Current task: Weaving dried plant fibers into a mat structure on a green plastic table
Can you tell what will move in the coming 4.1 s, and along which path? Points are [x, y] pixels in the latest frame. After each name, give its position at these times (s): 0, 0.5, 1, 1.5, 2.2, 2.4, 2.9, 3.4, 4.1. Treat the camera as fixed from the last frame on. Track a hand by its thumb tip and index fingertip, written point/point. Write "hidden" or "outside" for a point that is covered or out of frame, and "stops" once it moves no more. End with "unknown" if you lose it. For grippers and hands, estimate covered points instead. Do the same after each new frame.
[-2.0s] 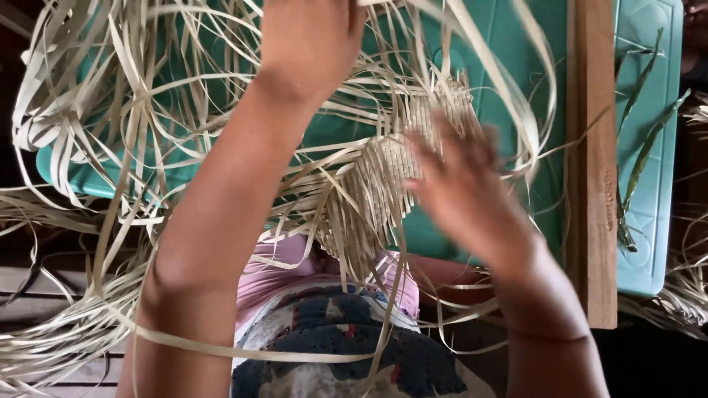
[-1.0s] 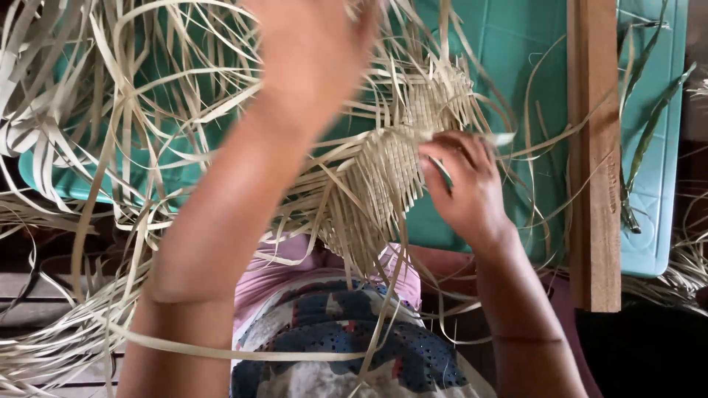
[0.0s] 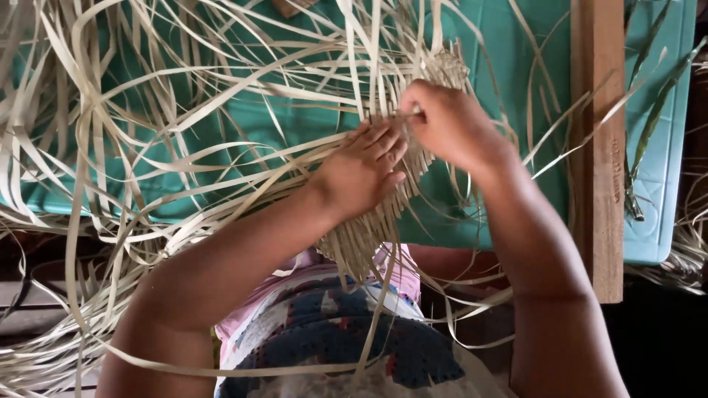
partly woven mat of dried fiber strips: [393, 166] [384, 171] [382, 172] [379, 170] [381, 176] [380, 170] [380, 171] [377, 170] [384, 170]
left hand: [408, 175]/[407, 141] [399, 183]/[406, 154] [396, 179]/[404, 154] [397, 179]/[400, 158] [399, 160]/[395, 155] [349, 125]/[348, 122] [342, 116]/[343, 120] [352, 92]/[361, 99] [386, 140]/[393, 127]
right hand: [413, 124]/[408, 115] [397, 106]/[393, 117] [393, 110]/[390, 107] [397, 120]/[399, 120] [398, 124]/[398, 115] [399, 122]/[403, 113] [395, 104]/[389, 91] [389, 116]/[392, 113] [407, 118]/[405, 116]

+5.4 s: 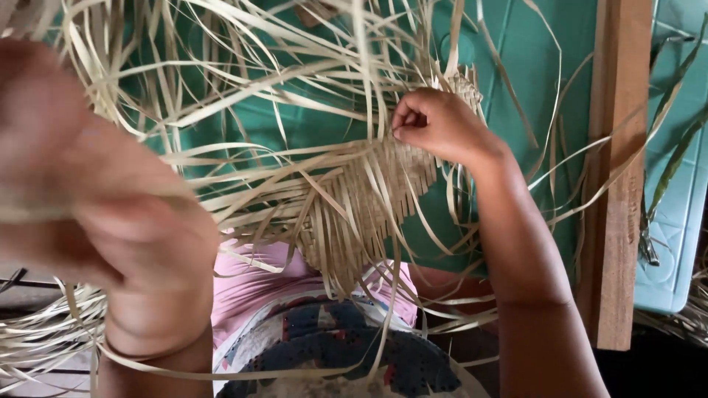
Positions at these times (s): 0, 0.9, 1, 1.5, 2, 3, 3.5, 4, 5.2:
partly woven mat of dried fiber strips: [378, 186] [388, 180] [390, 176] [394, 170] [389, 174] [396, 168] [380, 172] [376, 173] [367, 176]
left hand: [243, 118]/[170, 80] [377, 129]/[379, 142] [380, 134]/[375, 143] [434, 152]/[397, 115] [379, 132]/[373, 144] [372, 130]/[354, 150] [362, 139]/[358, 136] stops
right hand: [400, 136]/[395, 131] [425, 130]/[419, 124] [428, 130]/[417, 127] [440, 139]/[424, 123] [429, 127]/[422, 129] [452, 91]/[453, 88] [412, 172]/[401, 155] [411, 147]/[386, 133] [365, 157]/[364, 151]

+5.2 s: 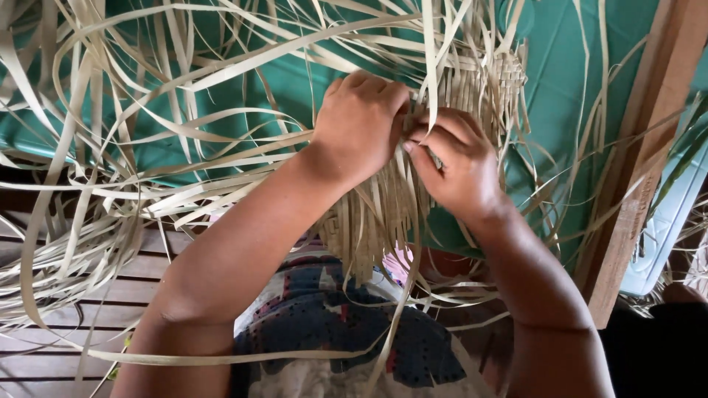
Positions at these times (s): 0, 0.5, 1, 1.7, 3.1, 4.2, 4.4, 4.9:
partly woven mat of dried fiber strips: [407, 160] [411, 162] [413, 163] [412, 159] [411, 167] [408, 169] [408, 166] [421, 161]
left hand: [401, 110]/[398, 110] [386, 106]/[393, 102] [395, 103]/[395, 101] [399, 96]/[397, 102] [422, 115]/[404, 120] [416, 112]/[398, 122] [415, 112]/[398, 122] [417, 121]/[414, 123]
right hand: [410, 140]/[411, 134] [412, 142]/[414, 138] [435, 123]/[433, 106] [428, 89]/[414, 95] [419, 154]/[425, 148] [422, 156]/[433, 114] [423, 145]/[438, 122] [433, 128]/[434, 124]

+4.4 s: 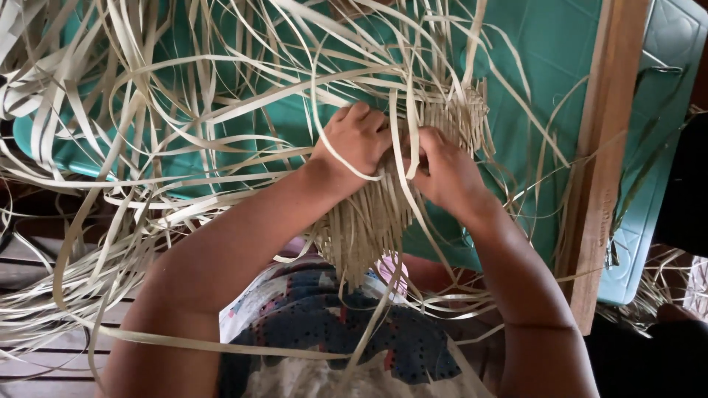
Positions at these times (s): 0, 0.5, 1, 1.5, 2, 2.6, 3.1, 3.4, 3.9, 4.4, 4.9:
partly woven mat of dried fiber strips: [391, 182] [401, 177] stops
left hand: [394, 137]/[380, 145] [395, 144]/[392, 145] [397, 134]/[389, 150] [384, 149]/[390, 144] [376, 152]/[383, 140] [399, 128]/[385, 142] [389, 147]/[381, 151] [404, 130]/[395, 149] [407, 132]/[408, 136] [418, 140]/[405, 136] [399, 160]/[408, 136]
right hand: [403, 164]/[414, 145] [410, 150]/[410, 147] [414, 124]/[414, 130] [422, 110]/[410, 116] [425, 122]/[422, 104] [414, 163]/[418, 159] [440, 154]/[444, 143] [426, 165]/[422, 133] [426, 121]/[428, 124] [424, 107]/[421, 96] [435, 108]/[430, 109]

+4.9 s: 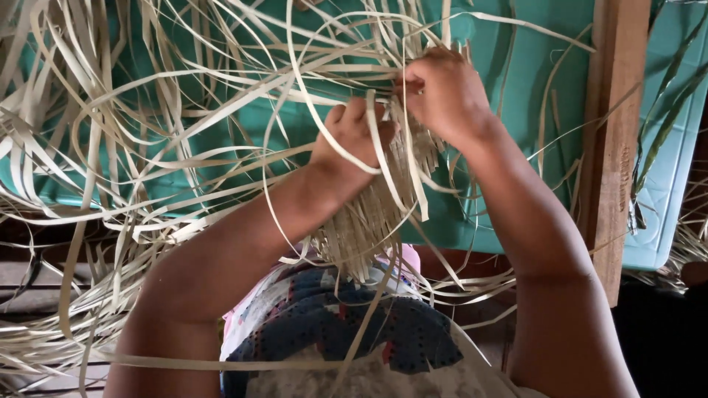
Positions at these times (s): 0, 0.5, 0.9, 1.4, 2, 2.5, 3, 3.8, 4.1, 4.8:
partly woven mat of dried fiber strips: [389, 164] [389, 157] [389, 158] [385, 157] [392, 183] [387, 168] [384, 174] stops
left hand: [384, 148]/[391, 121] [382, 121]/[369, 130] [361, 131]/[395, 120] [383, 126]/[383, 125] [383, 96]/[402, 85] [381, 139]/[399, 114] [394, 137]/[398, 115] [379, 114]/[396, 92] [371, 137]/[407, 112] [377, 133]/[395, 118]
right hand: [414, 88]/[409, 89] [413, 81]/[401, 81] [411, 100]/[408, 92] [413, 117]/[409, 104] [421, 118]/[392, 86] [516, 267]/[484, 250] [409, 152]/[397, 71] outside [457, 171]/[422, 151] [391, 74]/[384, 53]

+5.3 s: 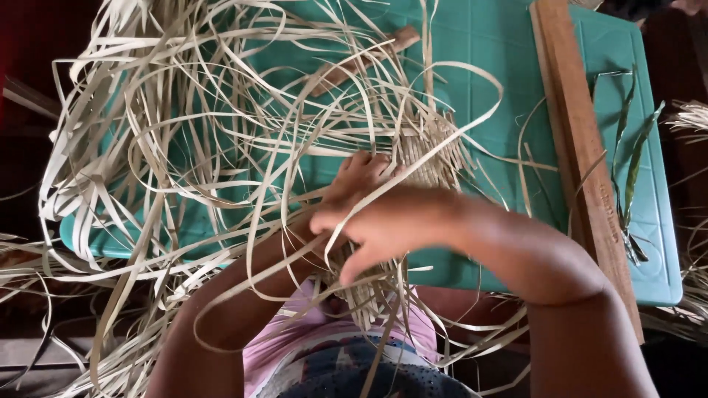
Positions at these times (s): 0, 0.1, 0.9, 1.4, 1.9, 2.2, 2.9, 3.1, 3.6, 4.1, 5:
left hand: [393, 170]/[386, 172] [391, 176]/[387, 178] [385, 183]/[400, 166] [380, 182]/[404, 161] [389, 180]/[398, 169] [387, 184]/[403, 164] [391, 176]/[394, 175] [411, 195]/[414, 179] [411, 204]/[414, 183] [410, 201]/[413, 183] [396, 179]/[407, 171]
right hand: [342, 282]/[323, 231] [343, 283]/[336, 267] [433, 195]/[408, 187] [481, 13]/[460, 28] [384, 131]/[400, 133] [375, 80]/[381, 88] [406, 142]/[403, 141] [404, 144]/[401, 139] [406, 144]/[400, 142] [382, 151]/[383, 146] [412, 161]/[406, 158]

